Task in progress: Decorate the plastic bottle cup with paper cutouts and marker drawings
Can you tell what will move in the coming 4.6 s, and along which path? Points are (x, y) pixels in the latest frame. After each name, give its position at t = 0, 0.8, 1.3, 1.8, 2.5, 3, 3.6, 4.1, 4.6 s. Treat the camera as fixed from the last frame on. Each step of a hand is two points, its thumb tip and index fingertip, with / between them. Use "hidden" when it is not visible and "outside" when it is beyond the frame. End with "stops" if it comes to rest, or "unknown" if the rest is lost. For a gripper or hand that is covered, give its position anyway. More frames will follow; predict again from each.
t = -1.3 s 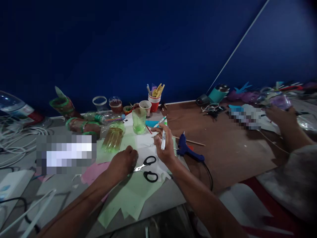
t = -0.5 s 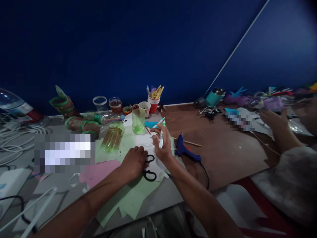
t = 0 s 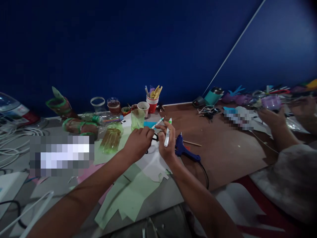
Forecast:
black-handled scissors: (152, 141) (150, 148) hidden hidden (150, 152) stops
white marker with green tip: (167, 136) (157, 142) (148, 145) (149, 144) (144, 149) (145, 150) (145, 149) (147, 147) (151, 143)
white paper sheet with cut edge: (154, 161) (154, 161) (154, 161) (150, 160) (149, 160) (149, 161) (150, 159) (151, 157) (149, 154)
light green paper with jagged cuts: (130, 192) (130, 192) (130, 192) (130, 192) (130, 192) (130, 192) (130, 192) (132, 191) (136, 189)
left hand: (149, 138)/(151, 134) (137, 166)/(140, 166) (142, 153)/(140, 152) (137, 151)/(136, 152) (140, 150)/(140, 151) (129, 164)/(137, 161) (128, 167)/(132, 166) (142, 163)/(141, 163) (150, 177)/(151, 174)
right hand: (160, 133)/(164, 123) (150, 139)/(152, 129) (142, 145)/(143, 134) (146, 145)/(148, 135) (145, 153)/(140, 141) (143, 152)/(141, 140) (143, 152)/(141, 140) (143, 149)/(143, 138) (148, 145)/(149, 135)

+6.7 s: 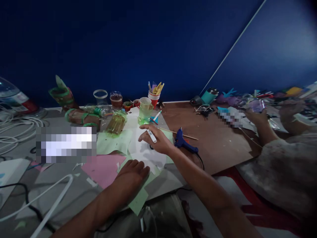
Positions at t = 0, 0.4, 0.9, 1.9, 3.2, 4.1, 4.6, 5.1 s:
white marker with green tip: (152, 136) (149, 138) (155, 147) (158, 149) (158, 150) (157, 151) (157, 151) (160, 147)
left hand: (140, 178)/(147, 172) (141, 174)/(143, 174) (144, 184)/(148, 174) (149, 190)/(152, 167) (142, 189)/(151, 170) stops
right hand: (142, 137)/(140, 129) (141, 139)/(139, 133) (157, 142)/(144, 146) (149, 152)/(150, 154) (148, 156)/(150, 159) (148, 156)/(149, 159) (149, 156)/(150, 159) (151, 152)/(152, 155)

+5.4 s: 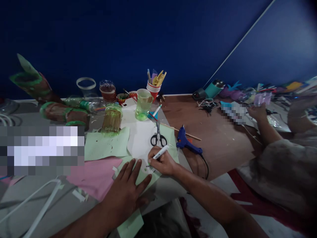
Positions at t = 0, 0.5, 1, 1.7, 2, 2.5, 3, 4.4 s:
white marker with green tip: (159, 154) (159, 153) (164, 146) (162, 155) (158, 155) (159, 155) (157, 166) (154, 178)
light green paper with jagged cuts: (134, 186) (134, 186) (134, 186) (134, 186) (134, 186) (134, 186) (134, 186) (144, 199)
left hand: (141, 198)/(151, 176) (141, 197)/(151, 176) (142, 196)/(151, 176) (143, 194)/(149, 175) (142, 194)/(149, 175) (144, 194)/(149, 176) (144, 189)/(144, 184) (138, 169)/(140, 175)
right hand: (150, 160)/(151, 164) (150, 159)/(151, 162) (152, 154)/(153, 154) (162, 151)/(153, 142) (163, 151)/(155, 144) (160, 153)/(155, 144) (162, 170)/(149, 158) (152, 176)/(145, 166)

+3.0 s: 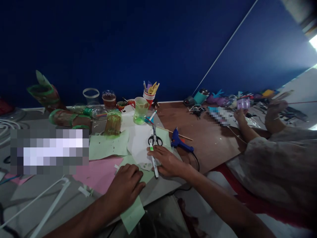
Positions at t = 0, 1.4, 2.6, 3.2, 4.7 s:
white marker with green tip: (154, 162) (152, 170) (151, 176) (157, 166) (150, 138)
light green paper with jagged cuts: (136, 186) (145, 185) (145, 182) stops
left hand: (143, 182)/(143, 179) (138, 163)/(140, 168) (140, 166)/(136, 176) (143, 171)/(141, 171) (143, 172)/(139, 172)
right hand: (159, 166)/(147, 156) (150, 170)/(144, 160) (151, 171)/(141, 168) (157, 164)/(150, 156) (154, 135)/(149, 131)

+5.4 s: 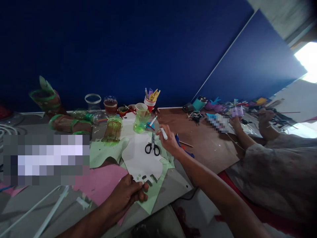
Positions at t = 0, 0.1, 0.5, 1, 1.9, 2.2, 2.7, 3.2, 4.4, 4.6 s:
white marker with green tip: (163, 133) (168, 130) (155, 140) (151, 143) (148, 177) (163, 158) (159, 160) (143, 162) (148, 175) (148, 175)
small white marker cap: hidden hidden hidden hidden (135, 169) (133, 168) (121, 155) (120, 158) (126, 162) (126, 162)
white paper sheet with cut edge: (141, 157) (141, 157) (142, 157) (146, 150) stops
left hand: (145, 181)/(141, 182) (145, 181)/(141, 183) (147, 181)/(144, 183) (147, 185)/(144, 189) (138, 172)/(138, 177) (137, 171)/(135, 170) (125, 158)/(125, 155) (124, 159)/(127, 156) (125, 159)/(127, 160) (126, 160)/(127, 160)
right hand: (160, 133)/(158, 128) (165, 129)/(163, 125) (153, 139)/(152, 134) (153, 140)/(148, 135) (140, 179)/(138, 172) (157, 156)/(150, 147) (159, 155)/(145, 156) (133, 164)/(125, 151) (138, 174)/(129, 167) (138, 173)/(129, 166)

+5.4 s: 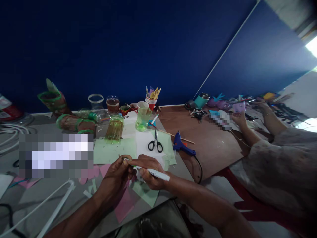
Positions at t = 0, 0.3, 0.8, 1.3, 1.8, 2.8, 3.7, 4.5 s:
black-handled scissors: (156, 143) (156, 143) (156, 143) (156, 143) (154, 143) (165, 146) (190, 164) (198, 164)
white marker with green tip: (155, 173) (156, 167) (156, 139) (157, 132) (155, 135) stops
small white marker cap: (126, 161) (135, 158) hidden hidden hidden hidden hidden hidden
white paper sheet with cut edge: (147, 146) (147, 146) (147, 146) (147, 146) (147, 146) (151, 155) (153, 151) (153, 151)
left hand: (131, 159)/(132, 161) (129, 157)/(133, 157) (138, 170)/(140, 173) (139, 184)/(142, 178) (142, 184)/(141, 177) (141, 177)/(142, 171) (138, 183)/(137, 176) (150, 171)/(147, 172)
right hand: (142, 172)/(126, 162) (145, 166)/(134, 157) (158, 136)/(152, 129) (159, 131)/(156, 124) (149, 148)/(155, 141) (163, 148)/(163, 139) (177, 174)/(168, 163) (189, 176)/(167, 170)

